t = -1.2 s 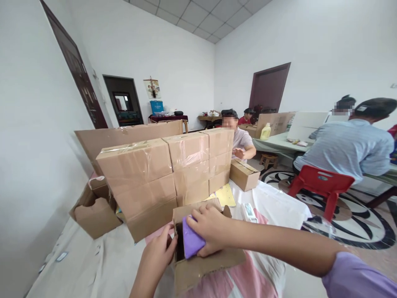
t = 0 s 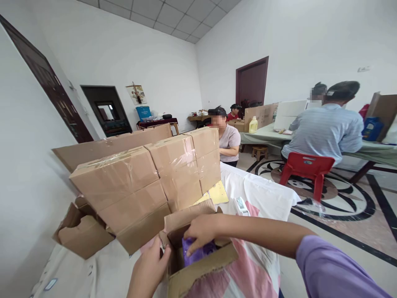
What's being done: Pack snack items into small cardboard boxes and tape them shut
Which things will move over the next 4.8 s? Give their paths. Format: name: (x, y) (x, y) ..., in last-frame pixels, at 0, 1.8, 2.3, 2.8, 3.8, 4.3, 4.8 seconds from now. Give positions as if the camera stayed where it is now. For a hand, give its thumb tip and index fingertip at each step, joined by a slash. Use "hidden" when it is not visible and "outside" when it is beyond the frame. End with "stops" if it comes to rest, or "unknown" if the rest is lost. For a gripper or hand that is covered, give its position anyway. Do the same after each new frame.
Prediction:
small cardboard box with glossy tape: (198, 250) (219, 227) (223, 221) (226, 216) stops
right hand: (189, 253)/(188, 247) (222, 239)/(216, 215) (241, 211)/(235, 206) (243, 192)/(241, 193) (242, 193)/(239, 195) stops

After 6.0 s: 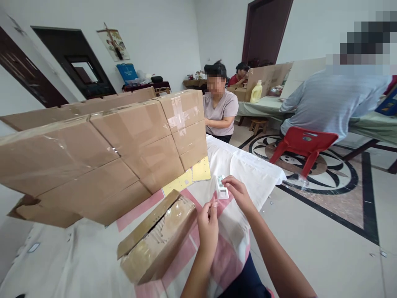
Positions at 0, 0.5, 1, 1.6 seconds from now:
left hand: (215, 203)/(219, 206) (189, 231)/(195, 226) (155, 242)/(151, 233) (158, 246)/(152, 229)
right hand: (226, 182)/(221, 182) (190, 225)/(183, 221) (167, 224)/(164, 230) (157, 218)/(161, 221)

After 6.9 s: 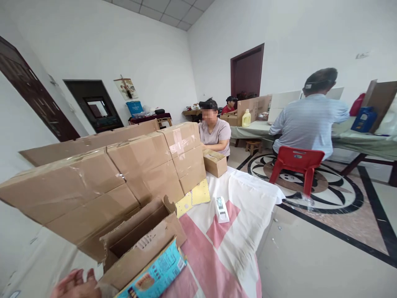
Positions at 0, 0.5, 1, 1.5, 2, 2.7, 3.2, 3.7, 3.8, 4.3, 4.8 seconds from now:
small cardboard box with notched flap: (143, 242) (143, 242) (143, 242) (143, 242) (143, 242) (143, 242) (143, 242) (143, 242) (147, 239) (150, 239) (153, 239)
blue and yellow snack packet: (155, 274) (155, 274) (155, 274) (155, 274) (155, 274) (154, 277) outside (177, 208) (182, 190) (136, 257) (151, 241)

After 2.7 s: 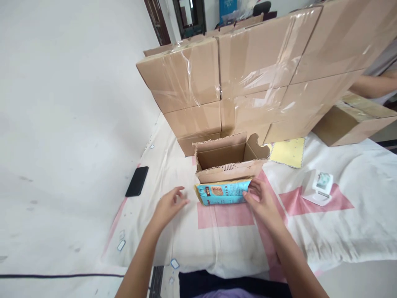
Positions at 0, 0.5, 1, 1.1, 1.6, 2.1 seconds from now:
small cardboard box with notched flap: (228, 160) (228, 160) (228, 160) (230, 167) stops
blue and yellow snack packet: (223, 193) (227, 220) (320, 168) (360, 145) (218, 174) (235, 171)
left hand: (180, 197)/(178, 191) (204, 212)/(206, 209) (205, 164)/(196, 146) (205, 163)/(195, 142) (199, 168)/(201, 145) (210, 155)/(204, 144)
right hand: (247, 190)/(252, 180) (257, 228)/(250, 202) unknown

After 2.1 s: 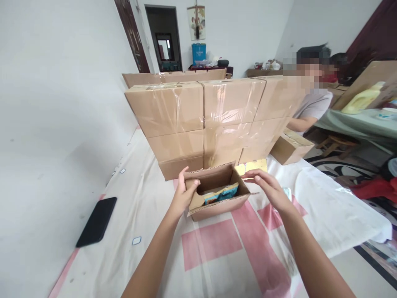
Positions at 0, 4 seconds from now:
small cardboard box with notched flap: (216, 192) (229, 196)

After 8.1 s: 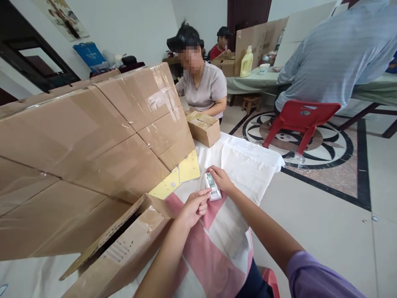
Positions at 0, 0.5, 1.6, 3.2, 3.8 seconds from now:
left hand: (212, 193)/(212, 189) (216, 186)/(215, 189) (220, 193)/(217, 198) (218, 194)/(219, 203) (222, 200)/(218, 208)

